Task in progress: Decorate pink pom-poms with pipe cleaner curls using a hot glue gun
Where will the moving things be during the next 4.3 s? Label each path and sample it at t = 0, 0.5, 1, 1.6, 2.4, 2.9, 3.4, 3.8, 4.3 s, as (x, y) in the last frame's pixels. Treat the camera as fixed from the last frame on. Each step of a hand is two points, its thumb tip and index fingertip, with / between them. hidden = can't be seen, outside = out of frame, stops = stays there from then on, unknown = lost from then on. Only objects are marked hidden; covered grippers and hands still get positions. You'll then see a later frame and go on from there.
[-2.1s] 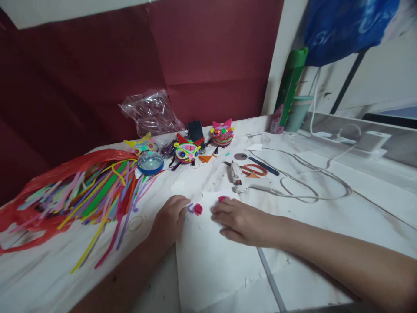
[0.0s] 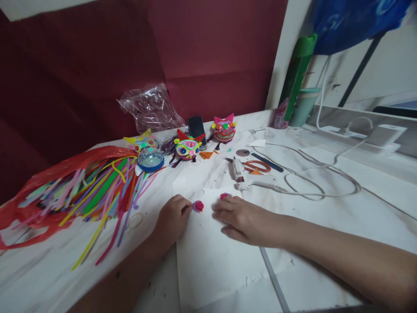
left hand: (188, 207)/(192, 212) (191, 208)/(193, 211) (185, 210)/(192, 204) (186, 210)/(198, 204) (186, 209)/(191, 215) (182, 212)/(194, 212) (184, 215)/(199, 214) stops
right hand: (223, 229)/(214, 224) (224, 229)/(214, 225) (224, 229)/(214, 225) (224, 230)/(215, 225) (218, 227)/(207, 219) (219, 227)/(208, 218) (204, 201)/(200, 207) (199, 200)/(198, 204) (198, 200)/(197, 205)

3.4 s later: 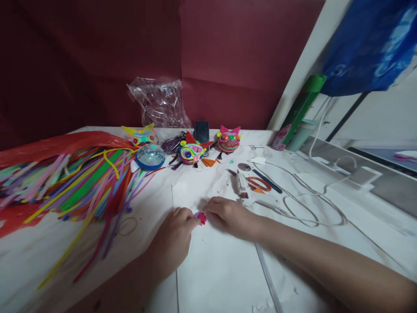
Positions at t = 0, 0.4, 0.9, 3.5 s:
left hand: (187, 226)/(202, 226) (189, 226)/(203, 225) (189, 226)/(204, 227) (188, 232)/(198, 241)
right hand: (210, 214)/(205, 220) (201, 211)/(200, 214) (200, 210)/(199, 215) (218, 225)/(205, 225)

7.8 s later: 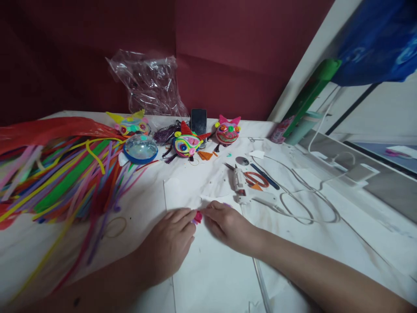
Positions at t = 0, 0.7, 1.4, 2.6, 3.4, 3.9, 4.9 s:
cream pipe cleaner curl: hidden hidden (158, 248) (158, 248) (203, 232) (201, 234) (203, 245)
left hand: (189, 232)/(195, 233) (190, 239)/(196, 243) (163, 199)/(168, 202) (152, 230)/(154, 238) (194, 232)/(198, 232) (193, 229)/(193, 236) (210, 247)/(195, 253)
right hand: (207, 219)/(200, 223) (207, 223)/(195, 223) (206, 225)/(193, 220) (208, 226)/(198, 226) (208, 232)/(207, 240) (209, 233)/(211, 244) (206, 239)/(207, 252)

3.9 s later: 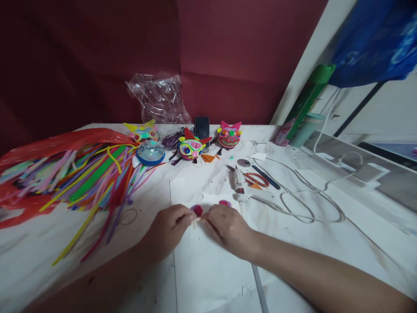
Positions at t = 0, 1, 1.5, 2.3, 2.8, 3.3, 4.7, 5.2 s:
cream pipe cleaner curl: (197, 219) (197, 227) (197, 222) (189, 213) (189, 214) (188, 212) (189, 207) (189, 207)
left hand: (192, 218)/(193, 225) (204, 229)/(193, 237) (196, 216)/(192, 223) (187, 216)/(180, 225) (183, 214)/(188, 215) (186, 210)/(191, 214) (188, 222)/(191, 199) (192, 224)/(192, 201)
right hand: (205, 220)/(207, 231) (201, 224)/(203, 236) (199, 225)/(204, 233) (204, 219)/(202, 229) (202, 235)/(204, 242) (201, 236)/(201, 242) (258, 197)/(244, 180) (247, 189)/(240, 198)

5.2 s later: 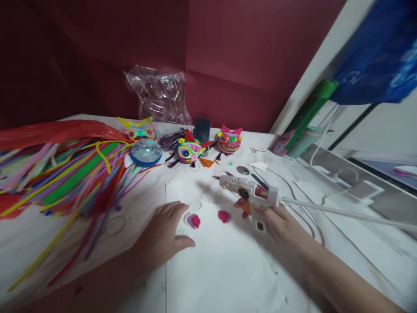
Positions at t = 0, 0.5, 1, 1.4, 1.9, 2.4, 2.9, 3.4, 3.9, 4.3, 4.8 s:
white hot glue gun: (248, 190) (224, 214) (233, 210) (246, 198) (251, 192) (250, 192) (250, 192) (241, 195) (218, 222) stops
left hand: (187, 236)/(189, 210) (183, 228)/(180, 236) (182, 228)/(182, 235) (183, 228)/(181, 236) (182, 227)/(181, 234) (181, 228)/(184, 237) (182, 228)/(185, 236) (180, 231)/(185, 234) (179, 244)/(184, 240) (181, 245)/(183, 241) (184, 245)/(184, 240)
right hand: (252, 202)/(241, 210) (226, 223)/(223, 238) (232, 219)/(225, 229) (246, 208)/(232, 206) (248, 202)/(236, 201) (247, 203)/(236, 202) (249, 201)/(236, 204) (242, 205)/(231, 213) (221, 233)/(217, 242) (223, 228)/(227, 247) (224, 229)/(224, 246)

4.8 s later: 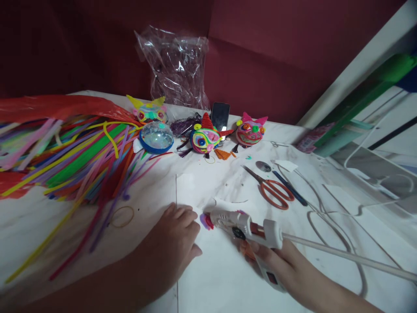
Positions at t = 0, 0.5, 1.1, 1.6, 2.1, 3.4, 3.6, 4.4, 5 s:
white hot glue gun: (244, 224) (244, 226) (244, 226) (245, 226) (246, 222) (239, 233) (239, 233) (249, 237) (250, 240)
left hand: (197, 246)/(198, 241) (195, 245)/(197, 242) (195, 248)/(196, 242) (196, 247)/(196, 241) (195, 247)/(194, 243) (195, 244)/(190, 246) (194, 243)/(189, 245) stops
right hand: (250, 237)/(246, 255) (249, 241)/(246, 257) (250, 243)/(248, 258) (252, 238)/(254, 260) (254, 238)/(254, 262) (247, 253)/(239, 256) (247, 254)/(241, 261) (258, 252)/(263, 274) (258, 257)/(257, 268)

